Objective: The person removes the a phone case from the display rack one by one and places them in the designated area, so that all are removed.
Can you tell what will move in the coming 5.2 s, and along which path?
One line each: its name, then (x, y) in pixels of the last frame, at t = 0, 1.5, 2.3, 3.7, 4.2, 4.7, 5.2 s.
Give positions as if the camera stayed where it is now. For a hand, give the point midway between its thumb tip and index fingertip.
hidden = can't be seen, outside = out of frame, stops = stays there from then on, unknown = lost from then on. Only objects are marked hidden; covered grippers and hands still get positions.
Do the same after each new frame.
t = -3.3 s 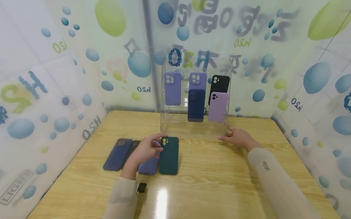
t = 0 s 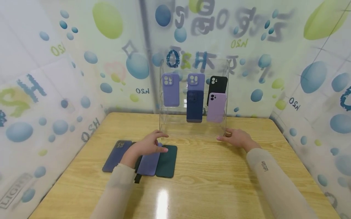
navy blue phone case: (195, 106) (195, 106) (196, 106) (195, 107) (193, 99) (189, 97) (182, 106)
left hand: (166, 144) (188, 98) (189, 98) (183, 102) (182, 94) (176, 93) (168, 102)

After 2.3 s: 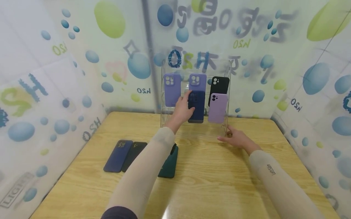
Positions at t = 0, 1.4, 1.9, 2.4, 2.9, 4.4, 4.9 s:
navy blue phone case: (197, 106) (196, 107) (195, 100) (191, 98) (183, 107) (189, 157) (189, 158)
left hand: (191, 98) (185, 103) (184, 95) (177, 94) (169, 103) (180, 146) (179, 147)

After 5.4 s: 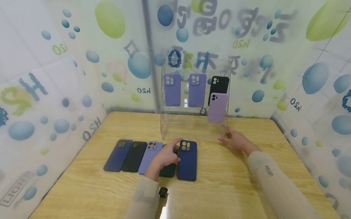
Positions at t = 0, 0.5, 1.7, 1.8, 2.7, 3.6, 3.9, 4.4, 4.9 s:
left hand: (178, 149) (177, 148) (181, 152) (181, 152) (179, 145) (189, 117) (194, 109) (206, 98) (212, 99)

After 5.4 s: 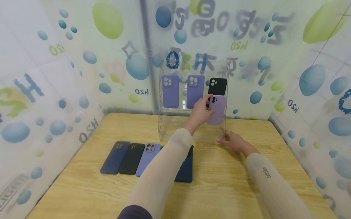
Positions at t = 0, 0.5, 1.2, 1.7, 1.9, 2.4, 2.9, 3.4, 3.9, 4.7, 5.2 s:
pink-lilac phone case: (217, 109) (217, 111) (213, 104) (210, 101) (209, 102) (210, 107) (208, 117) (204, 140) (203, 154) (201, 162) (202, 166)
left hand: (211, 102) (209, 103) (204, 97) (200, 94) (200, 95) (200, 99) (197, 111) (196, 130) (196, 141) (194, 149) (195, 155)

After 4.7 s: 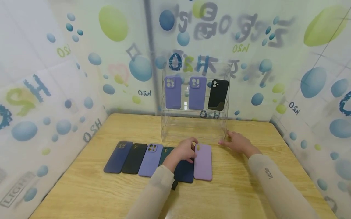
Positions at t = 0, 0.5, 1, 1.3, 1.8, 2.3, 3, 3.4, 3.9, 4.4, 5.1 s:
left hand: (195, 150) (196, 155) (195, 157) (195, 157) (195, 157) (193, 152) (178, 138) (176, 133) (174, 128) (168, 92) (168, 83)

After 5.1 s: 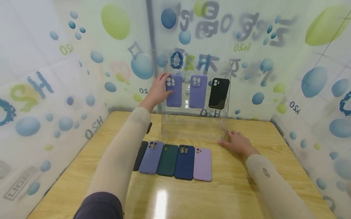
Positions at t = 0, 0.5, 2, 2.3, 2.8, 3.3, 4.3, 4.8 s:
periwinkle purple phone case: (174, 91) (174, 92) (188, 106) (199, 124) (213, 147) (217, 158) (221, 165) (222, 166)
left hand: (169, 82) (168, 82) (178, 96) (191, 112) (205, 134) (210, 144) (212, 151) (213, 153)

